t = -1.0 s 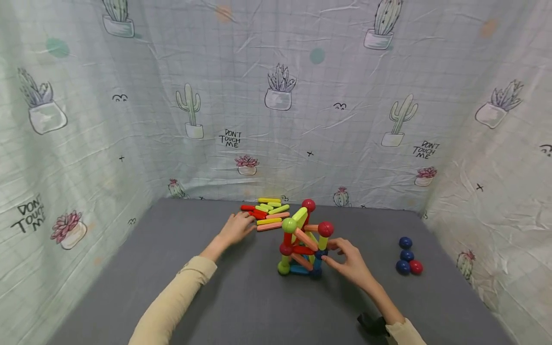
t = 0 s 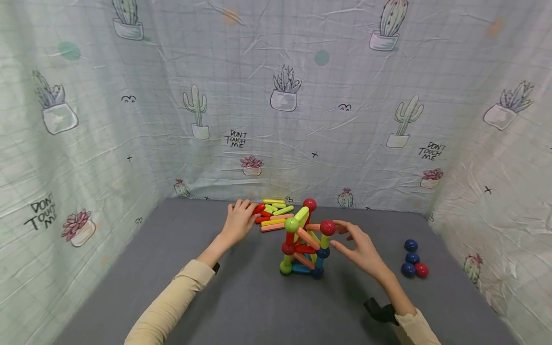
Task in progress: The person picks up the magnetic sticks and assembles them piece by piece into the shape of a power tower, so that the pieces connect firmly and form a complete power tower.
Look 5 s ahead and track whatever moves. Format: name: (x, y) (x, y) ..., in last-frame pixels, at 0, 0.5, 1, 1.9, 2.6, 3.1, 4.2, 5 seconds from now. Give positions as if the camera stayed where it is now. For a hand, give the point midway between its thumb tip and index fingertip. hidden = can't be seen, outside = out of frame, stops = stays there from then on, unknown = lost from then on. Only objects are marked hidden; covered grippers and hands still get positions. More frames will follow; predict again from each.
short red magnetic stick: (258, 209) (311, 223) (314, 226) (309, 225) (296, 217) (298, 212) stops
short red magnetic stick: (250, 216) (250, 216) (250, 216) (250, 216) (250, 216) (250, 216) hidden (308, 220)
left hand: (258, 213) (311, 225) (313, 227) (285, 248) (283, 234) (287, 251) (245, 226) (310, 222)
right hand: (330, 235) (328, 230) (330, 229) (325, 256) (325, 250) (326, 246) (332, 233) (326, 225)

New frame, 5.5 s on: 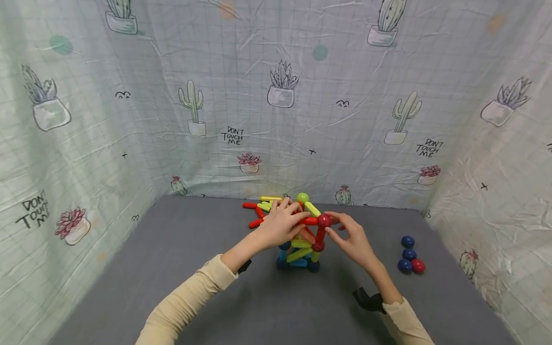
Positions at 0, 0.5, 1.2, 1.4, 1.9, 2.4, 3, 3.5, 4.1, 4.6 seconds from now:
short red magnetic stick: (255, 223) hidden hidden hidden (285, 197) (286, 204) stops
short red magnetic stick: (260, 213) (260, 213) (260, 213) (260, 213) hidden hidden (257, 210) (257, 204) (257, 196) (306, 190)
left hand: (306, 222) (263, 209) (253, 224) (250, 223) (282, 199) (286, 207) (257, 214) (244, 218) (260, 200) (305, 188)
right hand: (324, 224) (323, 228) (320, 251) stops

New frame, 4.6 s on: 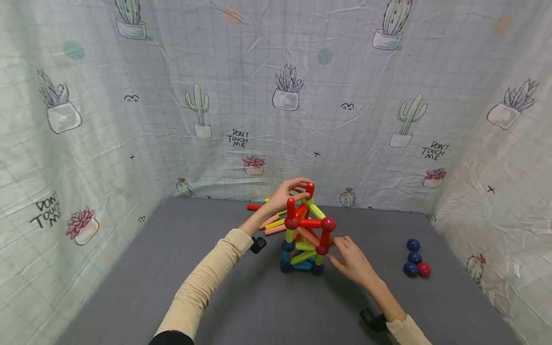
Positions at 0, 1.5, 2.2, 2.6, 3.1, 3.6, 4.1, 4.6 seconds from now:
short red magnetic stick: (254, 207) hidden (272, 172) (326, 209) (328, 210) stops
dark blue magnetic ball: (411, 269) (411, 269) (411, 269) (411, 269) (411, 269) (408, 265) (405, 261) (324, 196)
left hand: (309, 189) (255, 213) (276, 176) (327, 212) (329, 209) (297, 199) (295, 204) (299, 210)
right hand: (326, 253) (326, 252) (326, 253) (326, 252) (335, 251) (392, 261) (400, 261) (324, 200)

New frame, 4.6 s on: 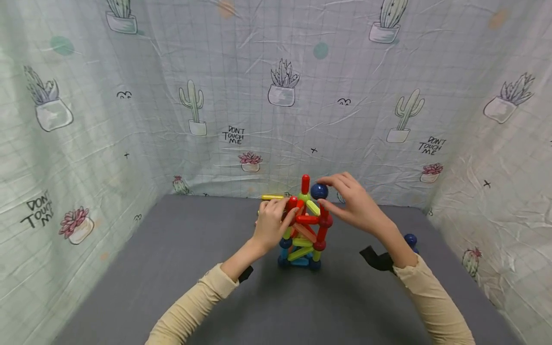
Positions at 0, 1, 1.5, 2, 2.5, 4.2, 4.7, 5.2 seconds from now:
dark blue magnetic ball: (319, 192) (291, 190) stops
dark blue magnetic ball: (411, 241) (409, 239) (410, 240) (370, 195) (312, 167) (306, 169) stops
dark blue magnetic ball: (411, 252) (411, 252) (411, 252) hidden hidden (394, 226) (347, 191) (330, 191)
left hand: (294, 207) (290, 210) (290, 210) (282, 180) (307, 182) (280, 177) (318, 216) (318, 207)
right hand: (319, 196) (405, 238) (409, 240) (367, 198) (309, 170) (389, 227) (346, 193) (327, 194)

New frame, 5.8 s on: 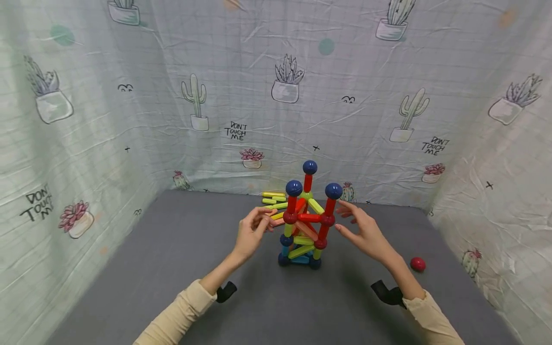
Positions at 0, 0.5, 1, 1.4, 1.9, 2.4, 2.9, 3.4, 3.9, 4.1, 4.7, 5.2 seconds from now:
short lime green magnetic stick: hidden hidden hidden hidden (258, 210) (253, 196) (317, 183) (318, 185) (322, 183) (328, 182) (260, 189) (252, 203)
left hand: (271, 214) (266, 217) (265, 213) (261, 215) (256, 213) (255, 199) (317, 182) (321, 187) (321, 185) (324, 183) (261, 189) (257, 217)
right hand: (336, 214) (326, 220) (326, 220) (326, 220) (325, 220) (326, 219) (334, 193) stops

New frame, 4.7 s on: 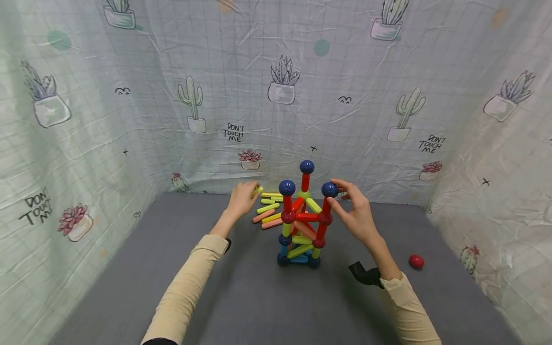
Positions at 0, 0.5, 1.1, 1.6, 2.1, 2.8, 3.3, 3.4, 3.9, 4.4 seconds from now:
short lime green magnetic stick: (258, 191) (250, 204) (239, 221) stops
long salmon pink magnetic stick: (263, 216) (265, 214) (266, 157) (311, 201) stops
left hand: (259, 190) (256, 218) (252, 166) (299, 197) (303, 198) (301, 192) (303, 191) (303, 190) (259, 194) (264, 228)
right hand: (328, 192) (329, 191) (328, 192) (328, 193) (328, 192) (330, 192) (329, 192) (330, 192) (326, 211) (325, 220)

